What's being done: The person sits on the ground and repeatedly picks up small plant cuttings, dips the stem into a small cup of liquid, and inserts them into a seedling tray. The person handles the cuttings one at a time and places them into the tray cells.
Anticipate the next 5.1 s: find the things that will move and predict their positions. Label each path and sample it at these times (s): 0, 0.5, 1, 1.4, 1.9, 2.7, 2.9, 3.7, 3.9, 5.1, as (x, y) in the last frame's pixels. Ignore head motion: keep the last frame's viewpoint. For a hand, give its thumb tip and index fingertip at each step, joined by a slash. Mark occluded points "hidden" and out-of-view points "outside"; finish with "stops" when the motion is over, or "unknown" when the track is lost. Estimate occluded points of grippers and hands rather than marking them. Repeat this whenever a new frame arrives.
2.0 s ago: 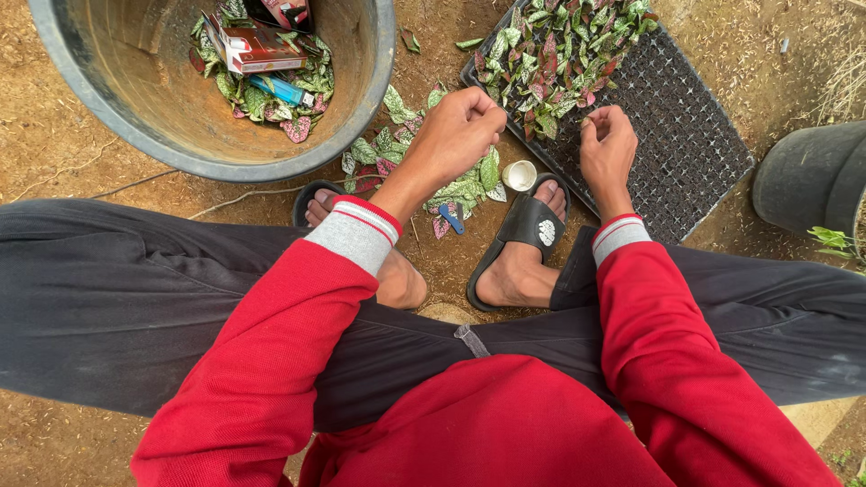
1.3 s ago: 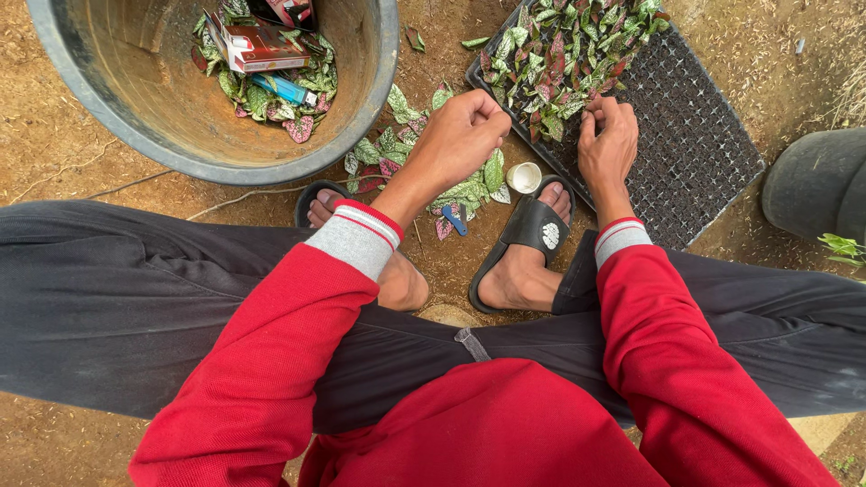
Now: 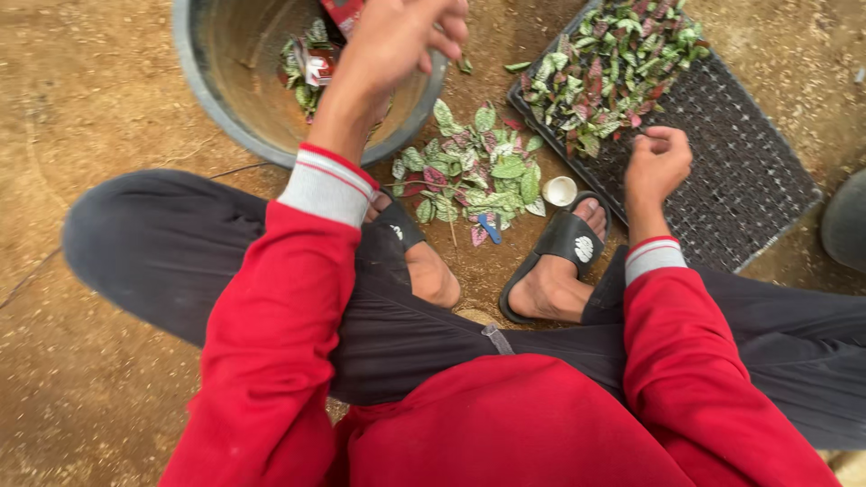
bunch of leafy cuttings: (347, 121) (347, 121) (347, 121) (357, 129) (368, 114) (375, 66) (383, 43) (510, 179) (501, 172) (502, 155)
left hand: (463, 27)/(472, 45) (331, 76)/(314, 59) (331, 107)/(299, 72) (355, 135)/(335, 117) (362, 115)/(352, 113) (377, 49)/(376, 69) (372, 26)/(372, 43) (510, 153)/(492, 168) (493, 156)/(478, 167) (483, 146)/(465, 144)
right hand: (639, 127)/(650, 121) (601, 134)/(604, 124) (563, 148)/(564, 138) (553, 151)/(553, 140) (554, 148)/(551, 141) (554, 143)/(550, 137) (551, 142)/(546, 135) (547, 146)/(542, 142) (528, 154)/(525, 150) (495, 196)/(503, 183)

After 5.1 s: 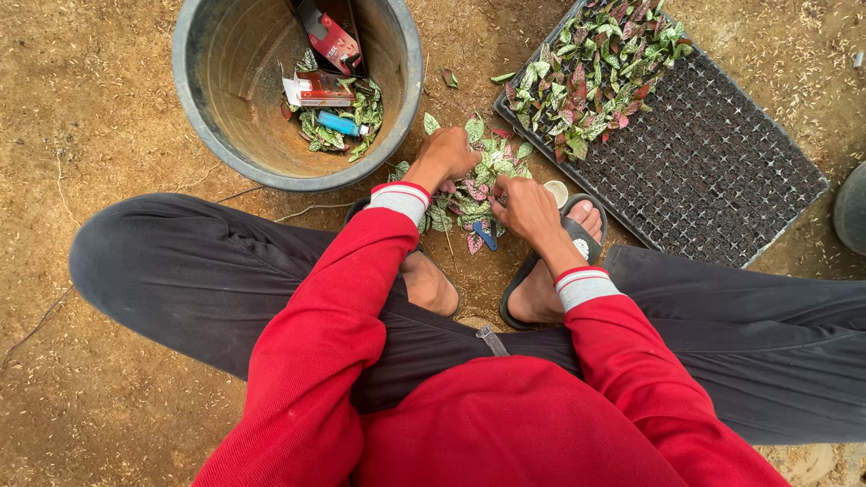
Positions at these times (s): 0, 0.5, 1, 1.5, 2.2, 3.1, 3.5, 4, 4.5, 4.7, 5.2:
small blue cutter: (484, 235) (484, 235) (484, 235) (484, 235) (484, 235) (480, 220) (479, 213) (492, 197) (509, 175) (510, 173) (492, 169)
small leafy plant cutting: hidden hidden (502, 159) (513, 152) (501, 135) (516, 123) (498, 120) (509, 117) (506, 114) (499, 107) (496, 103)
left hand: (478, 156)/(461, 155) (478, 159)/(466, 142) (490, 184)/(486, 159) (505, 161)/(504, 140) (490, 133)/(487, 130) (504, 126)/(500, 117) (488, 125)/(480, 119) (495, 130)/(490, 127) (489, 127)/(483, 123) (482, 124)/(476, 119) (483, 121)/(478, 117)
right hand: (493, 204)/(500, 190) (501, 207)/(504, 187) (517, 180)/(518, 173) (526, 161)/(529, 155) (496, 219)/(506, 224) (495, 235)/(499, 230) (493, 214)/(489, 205) (487, 176)/(488, 175) (484, 163)/(489, 168) (483, 163)/(488, 167) (498, 153)/(496, 156)

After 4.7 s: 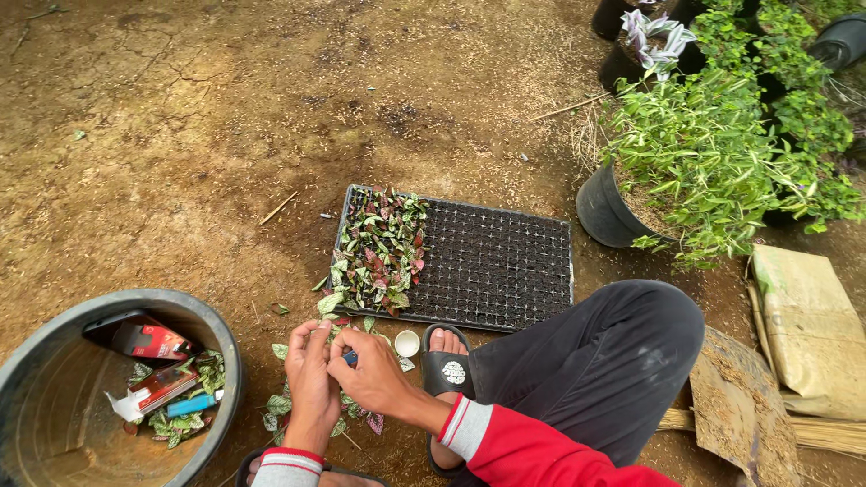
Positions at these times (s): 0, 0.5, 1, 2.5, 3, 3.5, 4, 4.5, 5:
small blue cutter: (350, 358) (339, 362) (363, 327) (392, 321) hidden hidden hidden hidden hidden
small leafy plant cutting: (330, 306) (325, 305) (342, 294) (352, 304) (348, 300) (348, 300) (348, 296) (336, 308) (314, 323)
left hand: (323, 326)/(318, 324) (322, 324)/(318, 322) (338, 310)/(336, 310) (349, 314)/(339, 304) (354, 318)/(339, 304) (347, 318)/(338, 306) (347, 317)/(337, 308) (340, 329)/(328, 321) (316, 331)/(305, 325)
right hand: (333, 359)/(340, 359) (343, 343)/(345, 345) (379, 304)/(378, 305) (370, 309)/(374, 304) (373, 307)/(360, 303) (368, 309)/(359, 303) (363, 313)/(355, 304) (354, 324)/(347, 313) (353, 339)/(343, 324)

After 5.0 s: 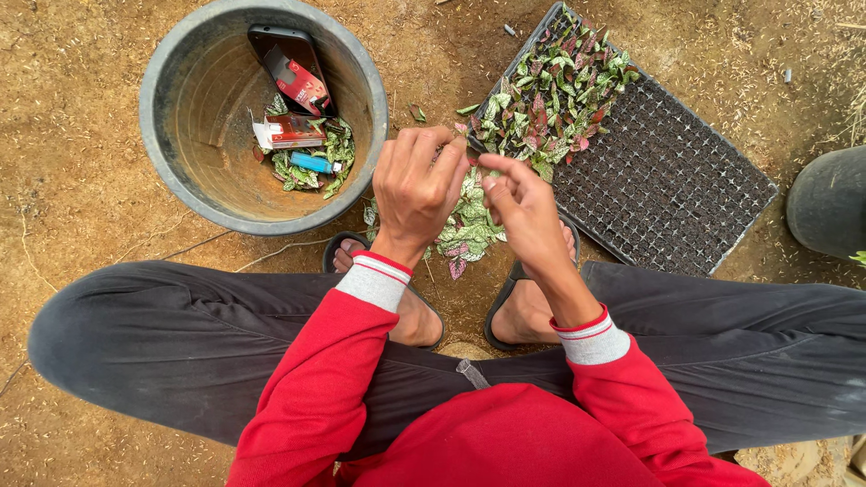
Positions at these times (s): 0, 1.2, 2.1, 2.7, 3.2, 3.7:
small leafy plant cutting: (468, 146) (486, 148) (494, 147) (500, 148) (500, 149) (469, 116)
left hand: (464, 156)/(460, 143) (481, 160)/(479, 152) (489, 163)/(485, 155) (483, 163)/(486, 140) (492, 156)/(494, 145) (459, 122)/(461, 117)
right hand: (484, 184)/(478, 163) (497, 170)/(489, 150) (503, 166)/(499, 151) (510, 161)/(501, 155) (511, 161)/(497, 154) (472, 185)/(467, 176)

